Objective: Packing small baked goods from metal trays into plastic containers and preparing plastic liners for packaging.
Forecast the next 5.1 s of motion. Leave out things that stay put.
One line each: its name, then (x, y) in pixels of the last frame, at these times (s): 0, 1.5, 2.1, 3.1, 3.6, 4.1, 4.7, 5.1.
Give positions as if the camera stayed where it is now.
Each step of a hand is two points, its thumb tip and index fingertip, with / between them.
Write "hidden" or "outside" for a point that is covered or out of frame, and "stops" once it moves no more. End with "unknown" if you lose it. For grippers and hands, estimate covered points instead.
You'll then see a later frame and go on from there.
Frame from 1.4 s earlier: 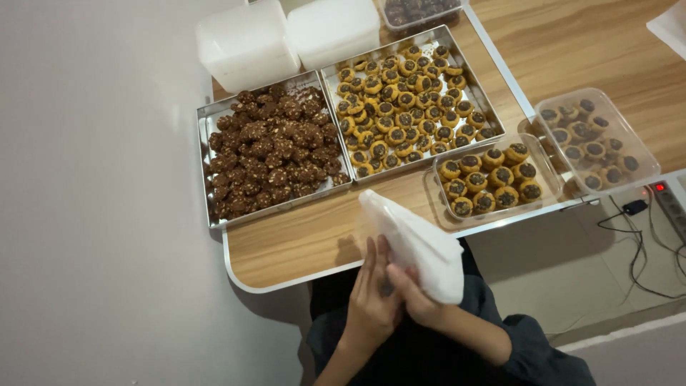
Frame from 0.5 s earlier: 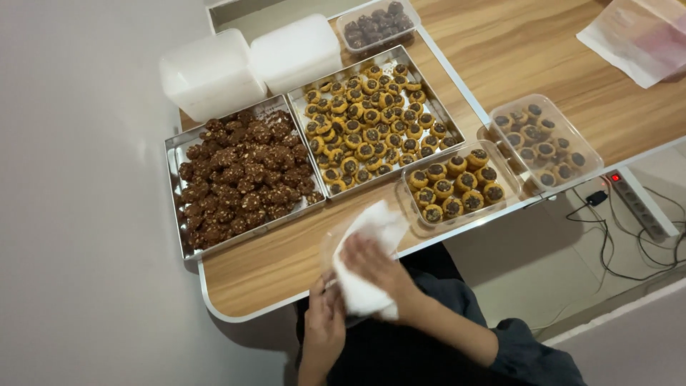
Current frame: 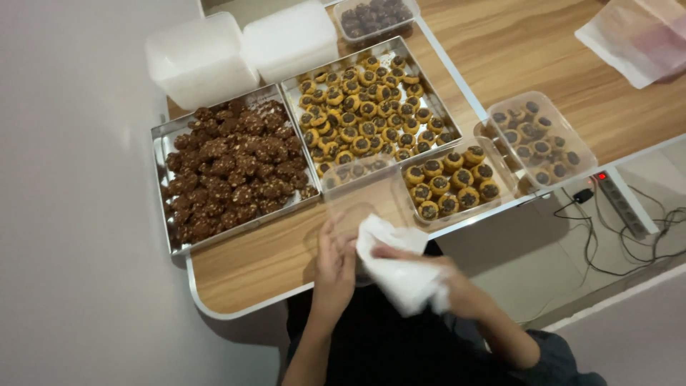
white paper tissue: (399, 268) (595, 122) (606, 124) stops
clear plastic lid: (364, 209) (400, 197) (394, 155) (453, 182) (442, 194) (443, 186) (452, 188) (453, 191)
clear plastic container of yellow thumbprint cookies: (454, 187) (454, 187) (454, 187) (454, 187) (441, 197) (443, 190) (452, 193) (453, 195)
left hand: (353, 243)/(340, 216) (387, 224)/(379, 205) (411, 199)/(393, 178) (414, 206)/(396, 173) (402, 215)/(385, 184) (450, 221)/(408, 171) (453, 232)/(415, 166) (454, 237)/(416, 165)
right hand: (404, 274)/(391, 251) (583, 96)/(585, 87) (482, 199)/(475, 176) (505, 159)/(506, 151) (490, 169)/(489, 159) (460, 178)/(459, 146) (492, 225)/(466, 148) (497, 223)/(466, 152)

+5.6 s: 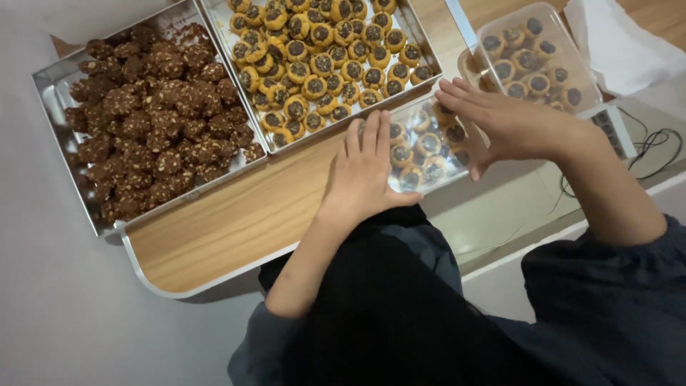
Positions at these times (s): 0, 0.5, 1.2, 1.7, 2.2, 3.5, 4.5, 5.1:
clear plastic lid: (426, 145) (425, 147) (417, 146) (419, 144) (419, 144) (412, 156) (478, 24) outside
clear plastic container of yellow thumbprint cookies: (426, 148) (424, 151) (417, 150) (419, 148) (419, 148) (412, 159) (478, 29) outside
left hand: (423, 198)/(384, 114) (427, 194)/(384, 115) (443, 191)/(398, 111) (442, 191)/(399, 111) (434, 176)/(395, 113) (365, 174)/(359, 179) outside outside
right hand: (473, 182)/(439, 92) (468, 184)/(437, 91) (419, 148)/(424, 95) (418, 154)/(425, 95) (437, 137)/(428, 97) (468, 134)/(468, 107) (528, 45)/(526, 66) outside

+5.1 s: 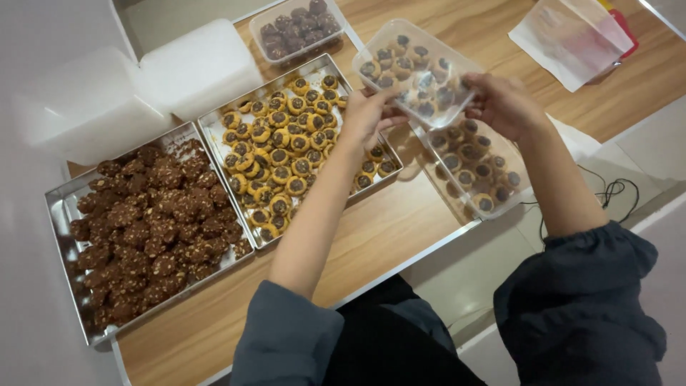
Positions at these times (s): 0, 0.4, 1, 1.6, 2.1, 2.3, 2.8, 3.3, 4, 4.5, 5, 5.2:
clear plastic lid: (416, 71) (420, 64) (440, 82) (436, 71) (422, 77) (419, 80) (420, 84) (418, 84) (431, 79) (435, 77) stops
clear plastic container of yellow thumbprint cookies: (415, 76) (419, 70) (439, 88) (435, 78) (421, 81) (418, 85) (419, 88) (417, 89) (429, 83) (434, 82) stops
left hand: (400, 86)/(391, 87) (405, 76)/(385, 83) (391, 92)/(399, 102) (422, 106)/(399, 92) (412, 112)/(413, 118) (409, 114)/(410, 126) (412, 111)/(412, 124) (416, 108)/(413, 119) (419, 112)/(418, 111) (425, 110)/(421, 111) (408, 130)/(411, 133) (407, 140)/(417, 142)
right hand: (462, 77)/(463, 88) (462, 76)/(453, 85) (486, 51)/(464, 62) (462, 68)/(456, 73) (440, 60)/(440, 66) (436, 63)/(438, 70) (442, 67)/(435, 71) (452, 75)/(441, 76) (463, 71)/(459, 63) (467, 70)/(463, 63) (491, 100)/(494, 95) (499, 130)/(502, 134)

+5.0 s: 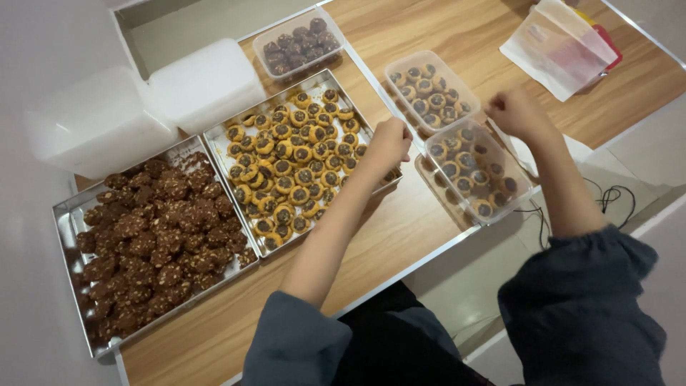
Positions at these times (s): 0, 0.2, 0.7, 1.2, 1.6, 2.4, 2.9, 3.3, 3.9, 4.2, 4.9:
clear plastic lid: (432, 90) (432, 90) (432, 90) (434, 92) (430, 96) (430, 97) (431, 98) (433, 106) stops
clear plastic container of yellow thumbprint cookies: (430, 94) (430, 94) (430, 94) (432, 96) (429, 99) (429, 100) (429, 101) (431, 110) stops
lidded plastic container of yellow thumbprint cookies: (476, 172) (476, 172) (477, 176) (480, 173) (484, 176) (489, 174) (488, 174) (492, 182) stops
left hand: (407, 143)/(410, 146) (406, 153)/(416, 155) (416, 158)/(431, 157) (402, 138)/(432, 112) (415, 148)/(438, 126) (409, 143)/(437, 126) (404, 151)/(436, 127) (367, 167)/(389, 144) outside/(64, 368) (108, 366)/(90, 356) (107, 346)/(99, 329)
right hand: (485, 113)/(488, 108) (495, 142)/(498, 145) (503, 144)/(501, 151) (513, 147)/(497, 150) (504, 152)/(494, 144) (522, 153)/(506, 153) (516, 150)/(504, 151) (526, 124)/(524, 125) (422, 180)/(424, 172) (400, 172)/(400, 171) (392, 167)/(392, 166)

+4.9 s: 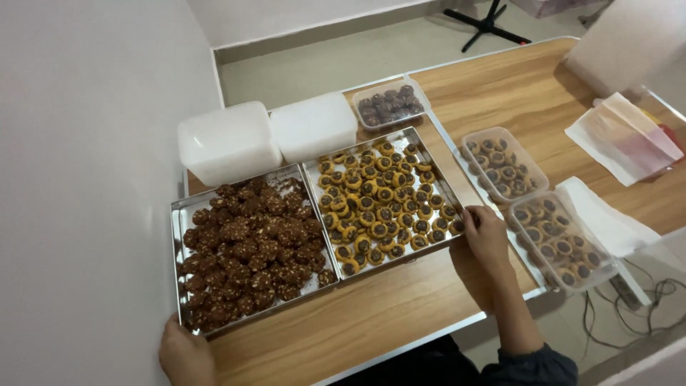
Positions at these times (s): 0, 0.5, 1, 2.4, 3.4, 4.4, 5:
left hand: (184, 331)/(179, 313) (180, 327)/(178, 313) (182, 328)/(182, 312) (182, 325)/(181, 312) (238, 338)/(178, 323) (221, 337)/(172, 324) (214, 183)/(216, 161)
right hand: (466, 211)/(465, 211) (469, 211)/(465, 211) (470, 210)/(469, 212) (470, 209)/(471, 211) (472, 208)/(475, 211) (476, 206)/(478, 209) (331, 166)/(327, 162)

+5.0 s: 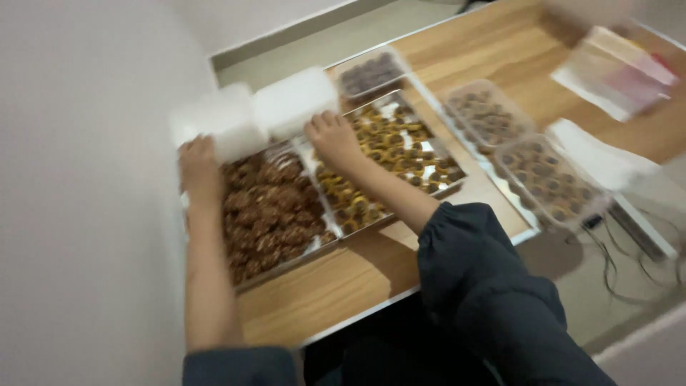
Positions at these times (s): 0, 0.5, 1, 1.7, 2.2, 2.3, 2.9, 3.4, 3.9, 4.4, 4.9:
empty clear plastic container: hidden (213, 120) (226, 126) (216, 132) (324, 263) (347, 289) (362, 293) stops
left hand: (210, 162)/(209, 141) (202, 147)/(201, 134) (192, 150)/(200, 146) (149, 175)/(157, 160) (265, 314)/(271, 308) (299, 354)/(299, 332) (309, 311)/(289, 290) (303, 309)/(276, 287) stops
right hand: (316, 134)/(312, 130) (265, 126)/(247, 118) (258, 127)/(251, 122) (248, 111)/(244, 108) (394, 272)/(389, 262) (414, 300)/(416, 296) (418, 305)/(410, 299) (415, 243)/(413, 226) (414, 221)/(413, 217) (410, 215)/(414, 213) (407, 212)/(416, 210)

